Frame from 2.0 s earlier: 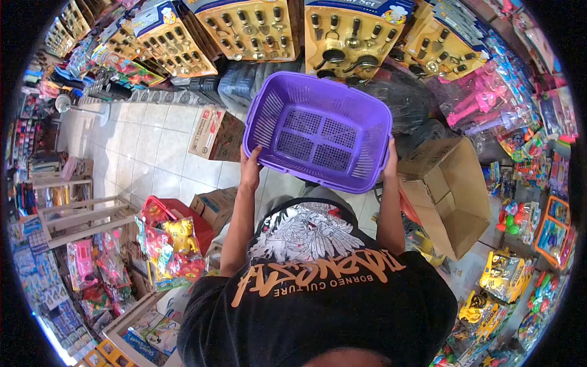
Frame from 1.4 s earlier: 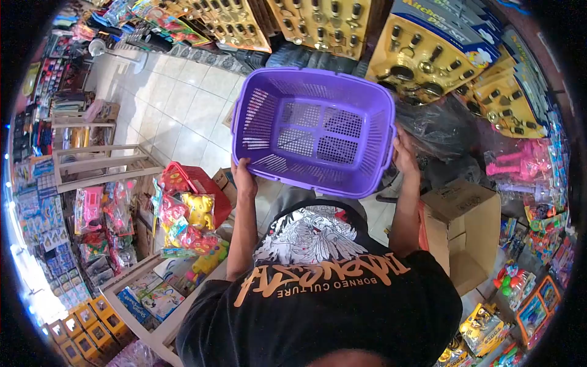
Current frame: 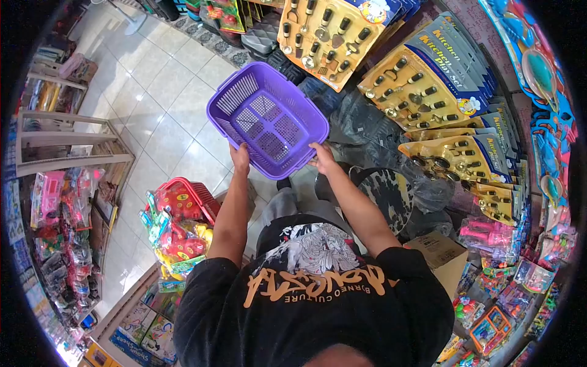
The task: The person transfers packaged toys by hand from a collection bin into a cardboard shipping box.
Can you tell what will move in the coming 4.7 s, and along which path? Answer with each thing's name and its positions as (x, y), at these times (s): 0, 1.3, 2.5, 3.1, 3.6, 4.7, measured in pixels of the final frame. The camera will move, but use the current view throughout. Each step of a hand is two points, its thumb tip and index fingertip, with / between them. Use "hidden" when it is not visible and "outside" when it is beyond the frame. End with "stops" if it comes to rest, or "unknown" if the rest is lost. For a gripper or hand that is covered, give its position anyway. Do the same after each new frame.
left hand: (244, 145)/(238, 135) (285, 202)/(283, 200) (252, 274)/(251, 273) (163, 287)/(170, 273) (153, 262)/(162, 250) (157, 259)/(165, 251)
right hand: (310, 145)/(309, 143) (320, 220)/(320, 217) (313, 251)/(312, 249) (259, 226)/(259, 219) (217, 227)/(218, 217) (209, 232)/(212, 223)

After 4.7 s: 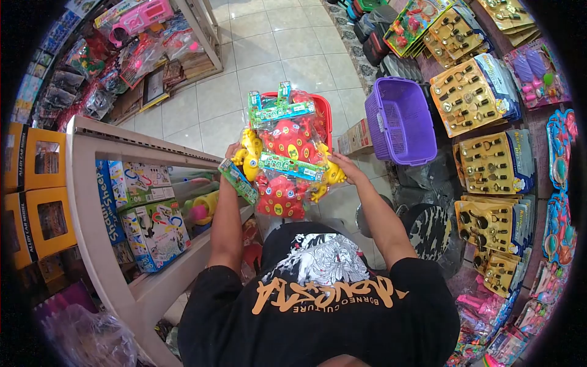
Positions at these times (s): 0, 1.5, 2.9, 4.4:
red plastic basket: (292, 138) (365, 201) (457, 250) (447, 247)
left hand: (238, 142)/(253, 143) (327, 187)/(337, 193) (485, 220)/(481, 230) (444, 231)/(442, 230)
right hand: (329, 156)/(327, 154) (391, 249)/(384, 242) (451, 282)/(446, 279) (462, 276)/(467, 274)

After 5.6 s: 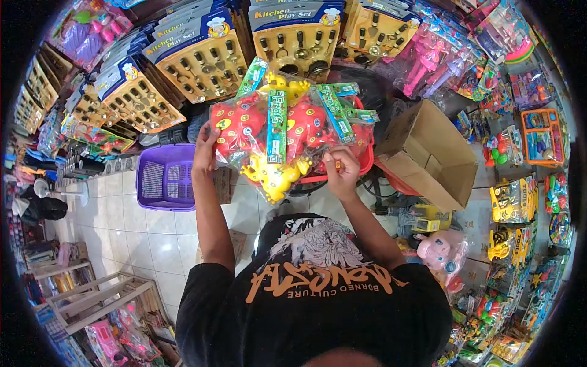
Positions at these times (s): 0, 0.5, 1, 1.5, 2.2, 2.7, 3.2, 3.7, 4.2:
bagged red frog toy: (244, 127) (293, 107) (376, 130) (364, 144) (428, 161) (460, 211) (467, 236) (477, 212) (456, 171)
bagged red frog toy: (312, 124) (307, 123) (302, 123) (301, 127) (354, 112) (454, 174) (464, 214) (472, 195) (449, 166)
left hand: (218, 128)/(217, 122) (277, 137)/(250, 116) (290, 122)/(280, 103) (298, 130)/(293, 113) (345, 107)/(350, 89) (454, 192)/(455, 165) (461, 241)/(458, 210) (473, 214)/(473, 188) (453, 170)/(446, 160)
right hand: (328, 155)/(330, 160) (298, 157)/(332, 126) (400, 142)/(407, 136) (388, 157)/(390, 150) (447, 182)/(447, 173) (471, 230)/(478, 224) (471, 252)/(475, 243) (479, 223)/(481, 219) (458, 175)/(458, 173)

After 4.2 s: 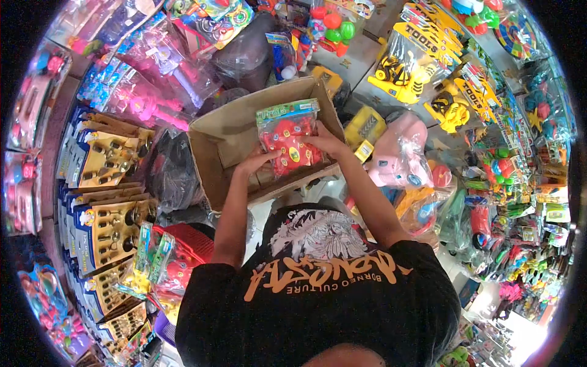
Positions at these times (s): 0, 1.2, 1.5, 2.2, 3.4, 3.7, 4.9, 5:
bagged red frog toy: (283, 140) (294, 145) (294, 147) (300, 149) hidden hidden hidden hidden
left hand: (281, 151)/(274, 138) (294, 151)/(288, 147) (295, 148)/(288, 145) (293, 142)/(286, 134) (279, 276)/(280, 277) (265, 294)/(265, 286) (189, 326)/(186, 322) (189, 325)/(185, 322)
right hand: (299, 138)/(305, 125) (312, 132)/(316, 124) (343, 122)/(354, 112) (357, 152)/(367, 137) (314, 253)/(310, 251) (295, 266)/(297, 263) (188, 321)/(173, 313) (186, 321)/(172, 313)

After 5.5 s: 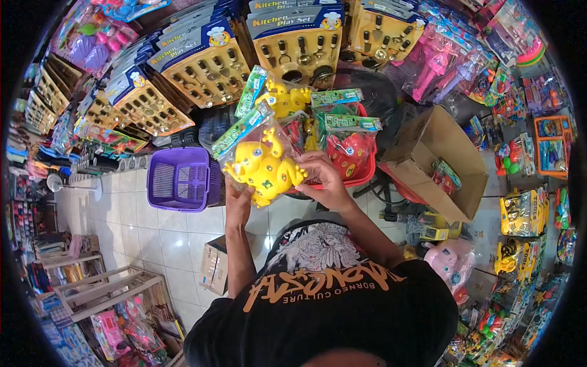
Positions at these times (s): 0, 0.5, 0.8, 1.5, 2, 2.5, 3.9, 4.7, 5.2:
bagged yellow frog toy: (262, 165) (322, 148) (372, 137) (399, 144) (401, 155) (379, 180) (434, 230) (463, 210) (464, 169)
bagged red frog toy: (349, 150) (349, 150) (349, 150) (350, 152) (338, 143) (332, 165) (426, 209) hidden hidden
left hand: (253, 188)/(236, 165) (312, 164)/(293, 129) (317, 148)/(314, 131) (348, 162)/(334, 157) (309, 141)/(313, 134) (338, 180)/(330, 156) (423, 208)/(426, 205) (461, 218)/(460, 192) (464, 170)/(459, 151)
right hand: (298, 188)/(302, 167) (337, 171)/(349, 131) (382, 152)/(391, 133) (411, 158)/(417, 147) (419, 174)/(420, 151) (401, 194)/(402, 176) (447, 248)/(460, 237) (470, 228)/(487, 216) (470, 179)/(480, 172)

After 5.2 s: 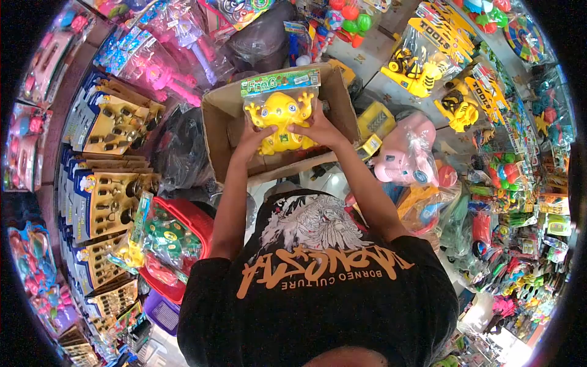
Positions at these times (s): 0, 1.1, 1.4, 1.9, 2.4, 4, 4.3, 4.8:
bagged yellow frog toy: (281, 119) (267, 146) (266, 149) (264, 149) (258, 151) (254, 139) stops
left hand: (275, 127)/(259, 108) (260, 145)/(263, 147) (258, 144)/(259, 145) (258, 144)/(257, 146) (253, 148)/(242, 146) (297, 235)/(294, 231) (286, 257)/(280, 254) (266, 285)/(263, 284)
right hand: (291, 128)/(303, 95) (292, 130)/(304, 118) (291, 136)/(301, 117) (294, 138)/(305, 118) (297, 141)/(304, 119) (363, 258)/(360, 250) (329, 255)/(326, 254) (310, 245)/(312, 240)

